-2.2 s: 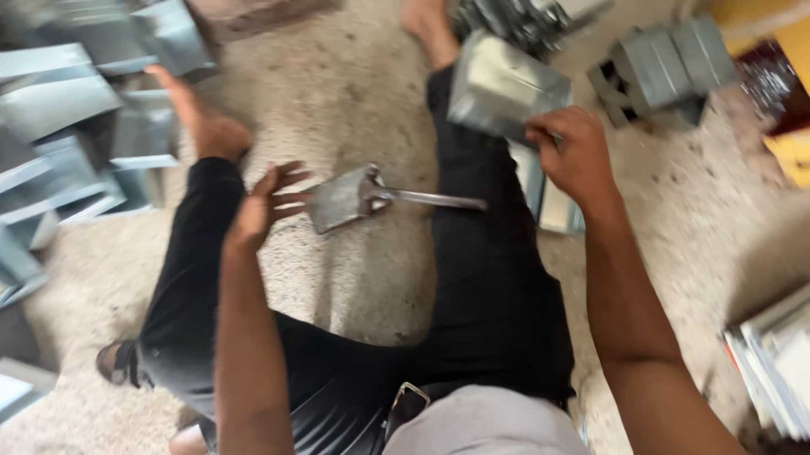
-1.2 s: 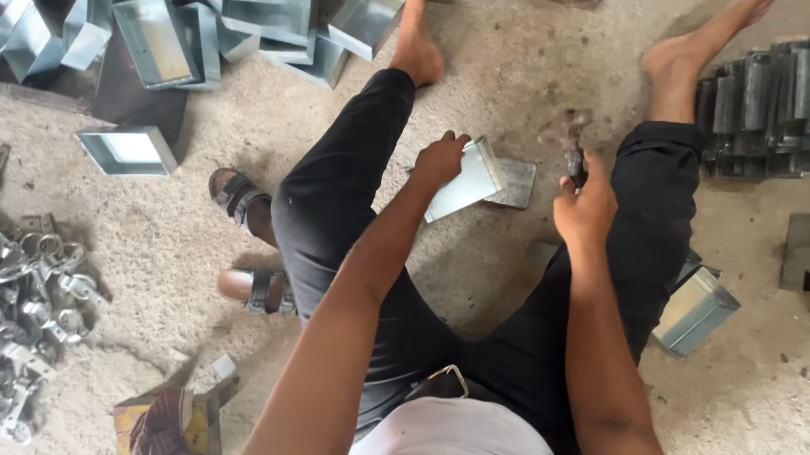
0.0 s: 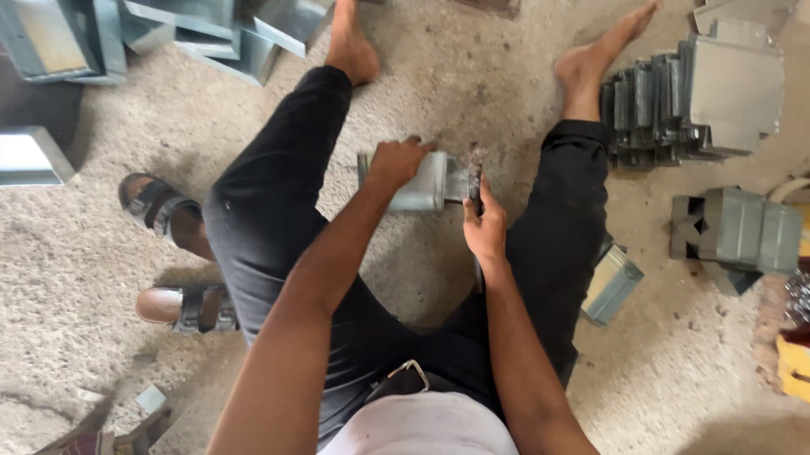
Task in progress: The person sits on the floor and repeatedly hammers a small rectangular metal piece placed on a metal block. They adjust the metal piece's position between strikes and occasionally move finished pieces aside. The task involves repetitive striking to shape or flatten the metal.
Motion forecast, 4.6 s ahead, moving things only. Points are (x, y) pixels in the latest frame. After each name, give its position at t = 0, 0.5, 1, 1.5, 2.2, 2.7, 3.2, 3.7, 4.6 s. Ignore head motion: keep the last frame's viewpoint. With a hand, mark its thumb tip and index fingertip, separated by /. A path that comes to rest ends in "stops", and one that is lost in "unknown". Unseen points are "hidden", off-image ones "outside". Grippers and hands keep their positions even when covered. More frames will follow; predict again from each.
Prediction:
ball-peen hammer: (476, 196) (571, 167) (514, 156) (497, 174) (420, 188) (440, 181) (447, 206) (478, 204) (490, 169)
shallow galvanized metal tray: (411, 181) (410, 148) (411, 150) (412, 152) (463, 143) (460, 142) (463, 142) (458, 138) (413, 164)
left hand: (417, 155)/(436, 144) (430, 146)/(432, 135) (431, 144)/(430, 134) (431, 139)/(432, 129) (435, 165)/(425, 145) (436, 165)/(426, 145) (435, 162)/(428, 143) (430, 156)/(425, 135) (424, 140)/(426, 128)
right hand: (467, 198)/(483, 171) (533, 183)/(550, 167) (500, 172)/(530, 141) (487, 177)/(498, 151) (437, 192)/(439, 151) (445, 200)/(454, 161) (453, 217)/(458, 184) (481, 212)/(491, 180) (482, 171)/(490, 142)

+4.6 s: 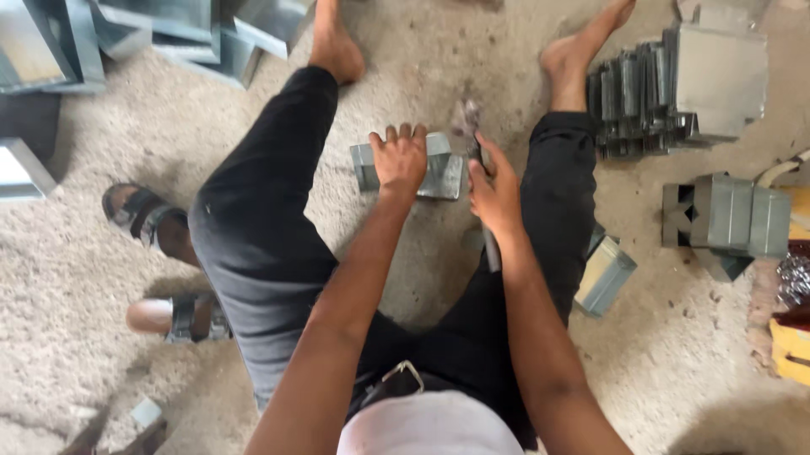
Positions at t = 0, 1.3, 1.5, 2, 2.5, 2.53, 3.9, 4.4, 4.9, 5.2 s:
ball-peen hammer: (478, 162) (487, 227) (483, 236) (466, 206) (473, 198) (463, 196) (468, 197) (456, 188) (617, 176) (508, 160)
shallow galvanized metal tray: (401, 161) (424, 161) (470, 148) (465, 148) (466, 157) (472, 151) (400, 183) (396, 187) (408, 152) (405, 157)
left hand: (411, 136)/(413, 124) (444, 131)/(426, 147) (432, 136)/(432, 147) (426, 155)/(427, 156) (430, 154)/(433, 161) (431, 155)/(433, 160) (399, 153)/(413, 138) (406, 159)/(416, 148) (426, 147)/(426, 138) (423, 148)/(421, 142)
right hand: (471, 164)/(477, 136) (468, 231)/(493, 202) (474, 255)/(498, 220) (465, 233)/(477, 198) (462, 217)/(473, 185) (460, 214)/(470, 183) (457, 198)/(469, 178) (448, 185)/(458, 165) (571, 195)/(605, 171) (502, 165)/(518, 140)

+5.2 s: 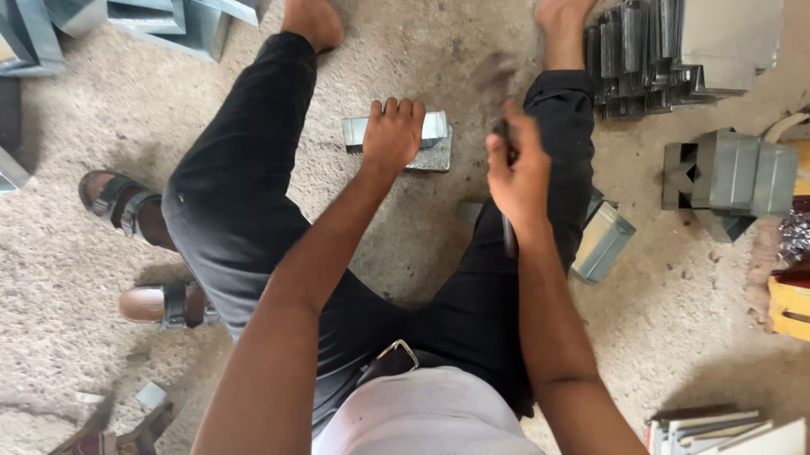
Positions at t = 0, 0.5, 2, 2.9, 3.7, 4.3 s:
ball-peen hammer: (501, 130) (481, 141) (398, 161) (460, 172) (567, 189) (394, 179)
shallow galvanized metal tray: (395, 130) (395, 128) (425, 114) (405, 151) (422, 99) (436, 99)
left hand: (413, 119)/(411, 113) (412, 115)/(411, 110) (398, 133)/(384, 107) (383, 140)/(386, 98) (378, 94)/(393, 115) (385, 98)/(397, 104)
right hand: (494, 136)/(511, 108) (478, 149)/(492, 123) (429, 164)/(437, 130) (460, 169)/(472, 147) (552, 211)/(600, 200) (428, 184)/(437, 156)

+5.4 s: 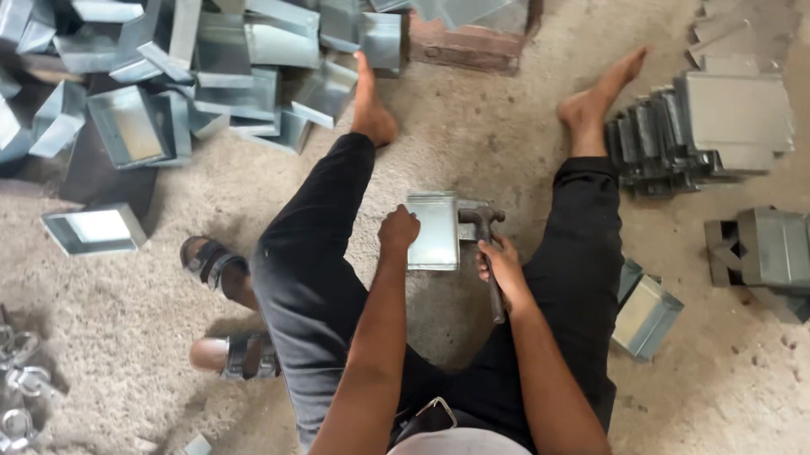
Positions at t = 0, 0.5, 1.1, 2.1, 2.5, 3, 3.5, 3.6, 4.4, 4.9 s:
ball-peen hammer: (486, 249) (493, 251) (538, 247) (538, 247) (538, 247) (506, 236) (535, 202) (522, 208) (582, 231) (505, 204)
shallow galvanized metal tray: (432, 231) (213, 19) hidden hidden hidden hidden hidden hidden hidden hidden
shallow galvanized metal tray: hidden hidden (630, 329) (623, 257) (514, 207) (412, 229) (473, 207) (473, 194) (442, 211) (441, 209)
left hand: (416, 216)/(406, 216) (299, 101)/(318, 87) (371, 171)/(376, 168) (392, 180)/(396, 178) (414, 182)/(440, 199) (409, 207)/(416, 196) (441, 209)/(444, 185) (440, 210)/(445, 185) (456, 199)/(456, 195) (456, 200)/(456, 195)
right hand: (483, 245)/(488, 234) (487, 252)/(490, 240) (649, 319)/(670, 318) (612, 257)/(614, 257) (561, 236)/(543, 229) (494, 232)/(501, 217) (529, 216)/(562, 188) (517, 228)/(549, 198) (564, 235)/(584, 233) (504, 216)/(517, 187)

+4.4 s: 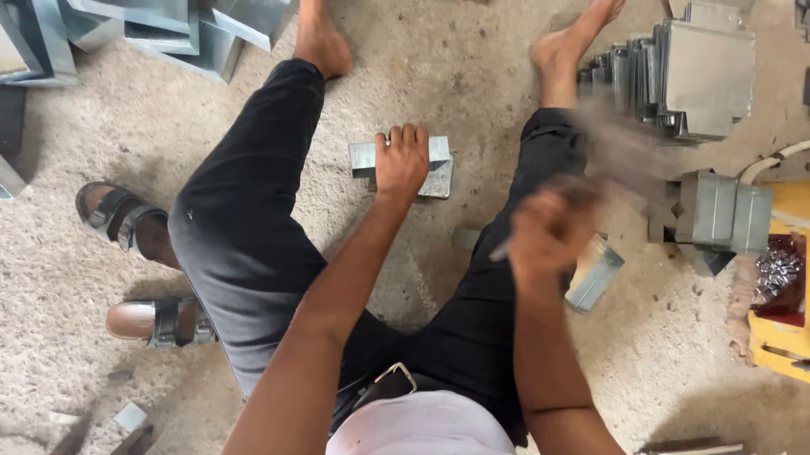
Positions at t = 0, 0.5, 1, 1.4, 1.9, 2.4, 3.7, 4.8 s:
ball-peen hammer: (576, 190) (482, 153) (487, 183) (413, 175) (424, 168) (422, 185) (481, 185) (480, 194)
shallow galvanized metal tray: (400, 155) (399, 152) (443, 139) (447, 131) (446, 138) (451, 141) (391, 161) (427, 97)
left hand: (415, 141)/(416, 136) (416, 142)/(416, 136) (417, 158)/(410, 134) (423, 159)/(412, 139) (422, 161)/(414, 139) (424, 161)/(414, 138) (376, 140)/(389, 101) (405, 128)/(404, 137)
right hand: (544, 188)/(566, 186) (474, 163)/(491, 129) (490, 208)/(523, 160) (439, 184)/(442, 138) (433, 179)/(432, 134) (432, 193)/(433, 150) (467, 199)/(495, 168) (466, 200)/(493, 173)

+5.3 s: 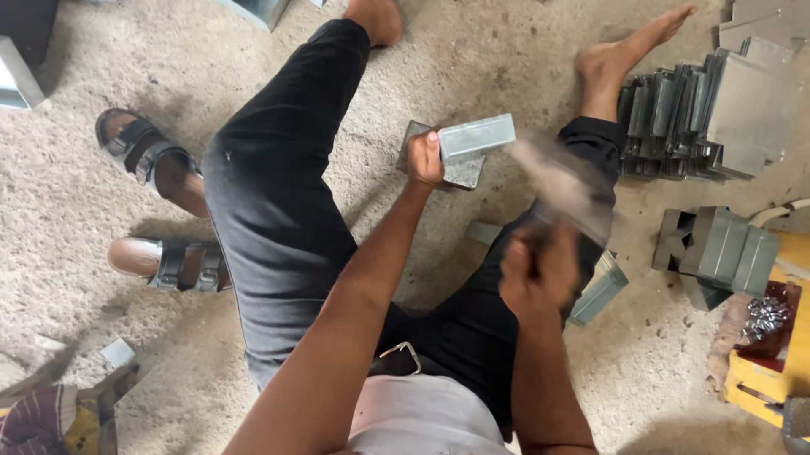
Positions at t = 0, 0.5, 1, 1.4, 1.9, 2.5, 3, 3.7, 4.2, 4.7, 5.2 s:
ball-peen hammer: (547, 227) (485, 191) (503, 154) (494, 162) (605, 190) (524, 179) (515, 203) (486, 195) (514, 197) (496, 178) (485, 185)
shallow galvanized metal tray: (476, 136) (479, 137) (470, 141) (476, 138) (447, 148) (443, 143) (442, 144) (479, 128) (420, 113) (435, 138) (428, 147)
left hand: (434, 136)/(442, 146) (438, 135)/(443, 147) (437, 134)/(445, 147) (435, 134)/(444, 146) (471, 123)/(459, 137) (468, 124)/(454, 139) (469, 118)/(450, 133) (437, 124)/(439, 136) (451, 138)/(448, 137) (443, 136)/(452, 93) (425, 140)/(445, 92)
right hand: (517, 238)/(559, 208) (487, 218)/(500, 179) (490, 185)/(513, 142) (484, 193)/(502, 151) (570, 213)/(616, 183) (514, 192)/(532, 162) (500, 214)/(523, 186) (485, 219)/(496, 185) (496, 212)/(518, 188) (483, 198)/(518, 175) (474, 199)/(495, 179)

